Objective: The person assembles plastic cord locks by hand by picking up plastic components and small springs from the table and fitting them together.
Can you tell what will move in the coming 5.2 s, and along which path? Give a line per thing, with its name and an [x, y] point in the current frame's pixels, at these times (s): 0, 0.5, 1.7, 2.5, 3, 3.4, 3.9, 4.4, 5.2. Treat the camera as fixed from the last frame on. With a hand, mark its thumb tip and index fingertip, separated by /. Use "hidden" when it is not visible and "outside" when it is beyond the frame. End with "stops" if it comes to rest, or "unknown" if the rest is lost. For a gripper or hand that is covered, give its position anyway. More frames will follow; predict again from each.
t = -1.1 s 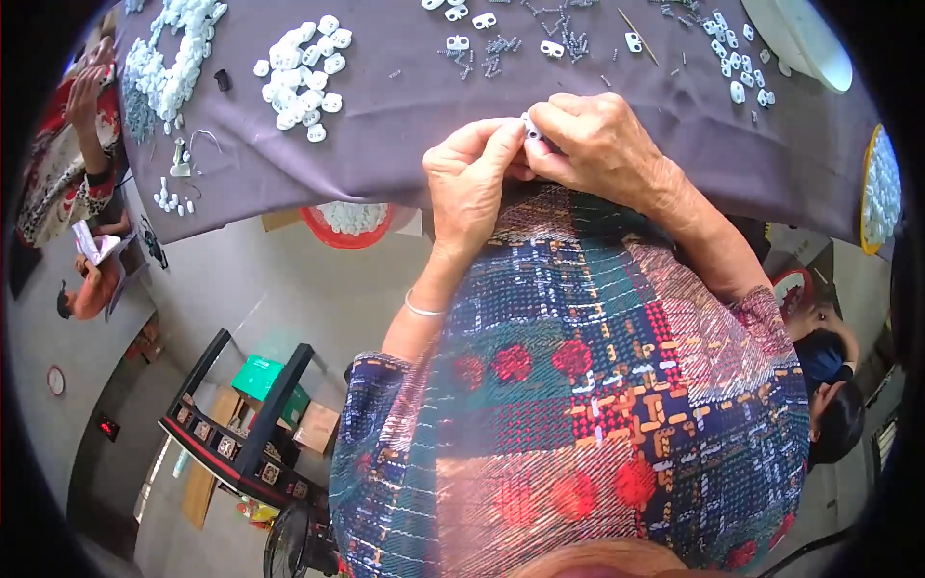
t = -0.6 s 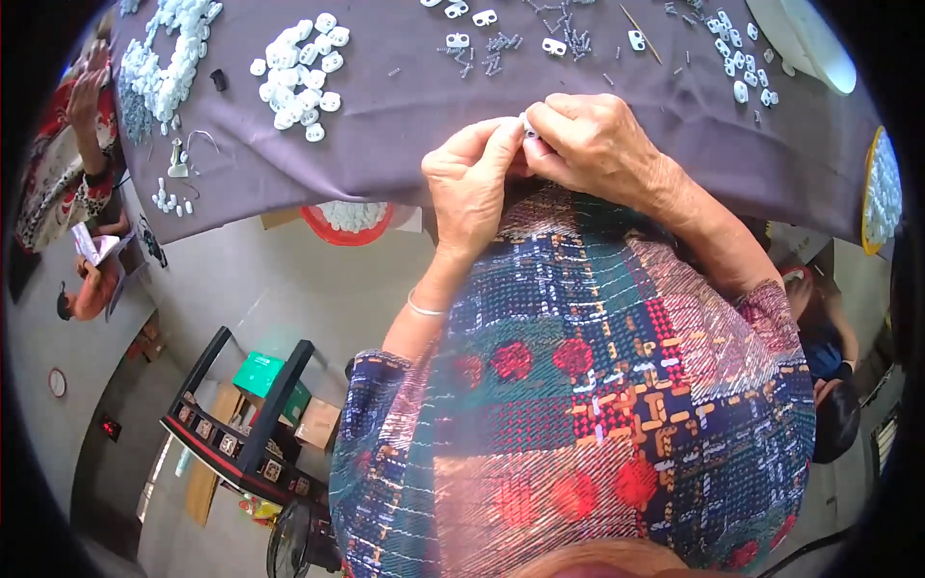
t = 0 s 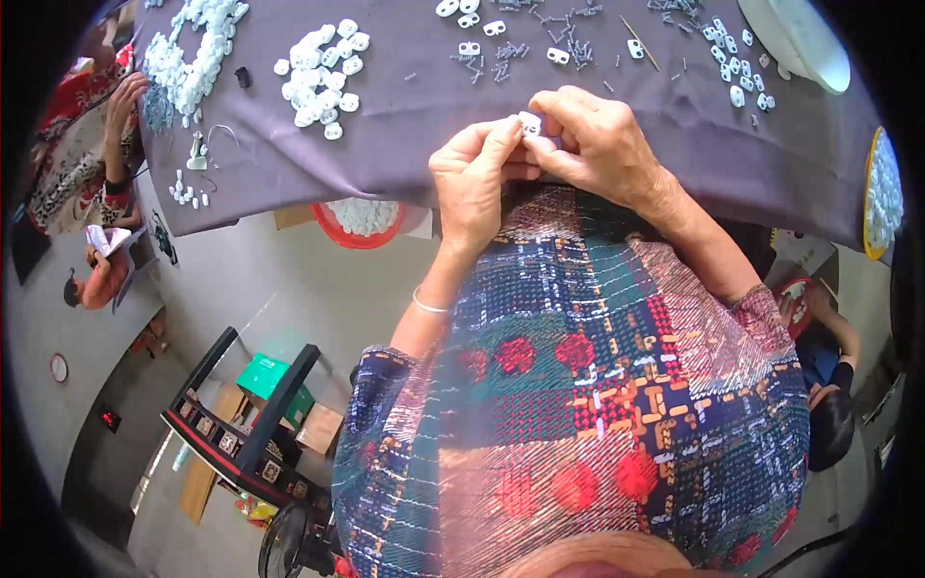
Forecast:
white plastic cord lock: [529, 124] [544, 151] [511, 137] hidden hidden hidden hidden hidden hidden
small white two-hole cord lock piece: [468, 49] [468, 49] [468, 49] [468, 49] [468, 49] [468, 49] [511, 91] [545, 103] [555, 115]
left hand: [508, 122]/[523, 125] [523, 146]/[532, 155] [496, 133]/[499, 139] [378, 105]/[369, 100] [440, 74]/[430, 60] [485, 50]/[473, 45] [504, 92]/[494, 90] [538, 112]/[532, 106] [550, 130]/[545, 115]
right hand: [538, 136]/[536, 109] [549, 158]/[547, 137] [544, 168]/[538, 142] [519, 257]/[477, 259] [569, 536]/[544, 570] [567, 334]/[534, 332] [633, 91]/[635, 78] [597, 93]/[597, 79] [566, 117]/[561, 110]

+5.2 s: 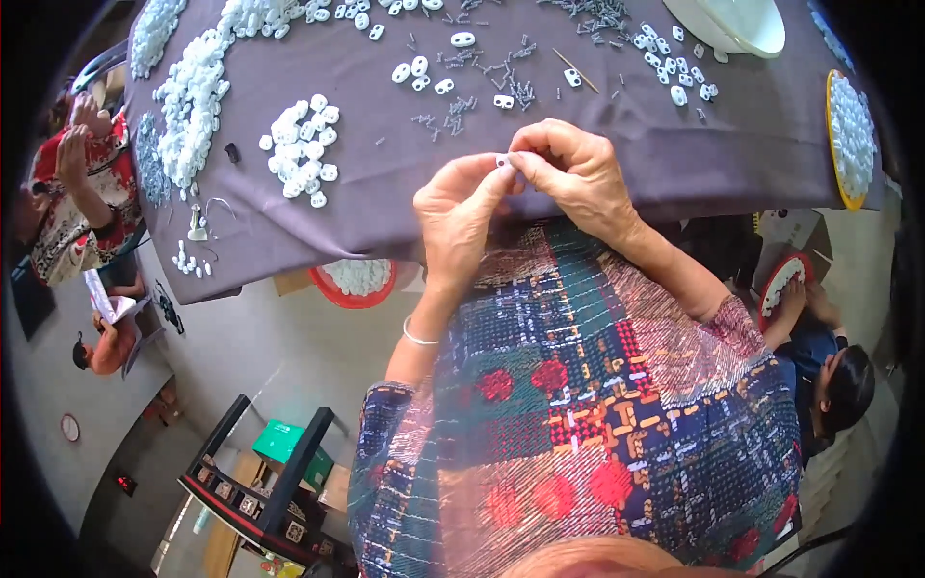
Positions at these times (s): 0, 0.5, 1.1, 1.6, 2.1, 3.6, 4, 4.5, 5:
small white two-hole cord lock piece: [503, 160] [572, 112] [576, 125] [529, 147] [522, 153] [513, 154] stops
small gray metal spring: hidden hidden [544, 130] [513, 153] [509, 156] hidden [510, 153] stops
left hand: [506, 174]/[500, 160] [516, 157]/[512, 142] [533, 137]/[532, 134] [507, 163]/[498, 152] [506, 167]/[497, 156] [503, 160]/[509, 156] [508, 162]/[507, 149] [499, 154]/[508, 149] [502, 154]/[509, 154]
right hand: [518, 158]/[514, 152] [574, 118]/[570, 115] [579, 125]/[578, 127] [535, 151]/[534, 151] [530, 156]/[529, 155] [519, 151]/[517, 153] stops

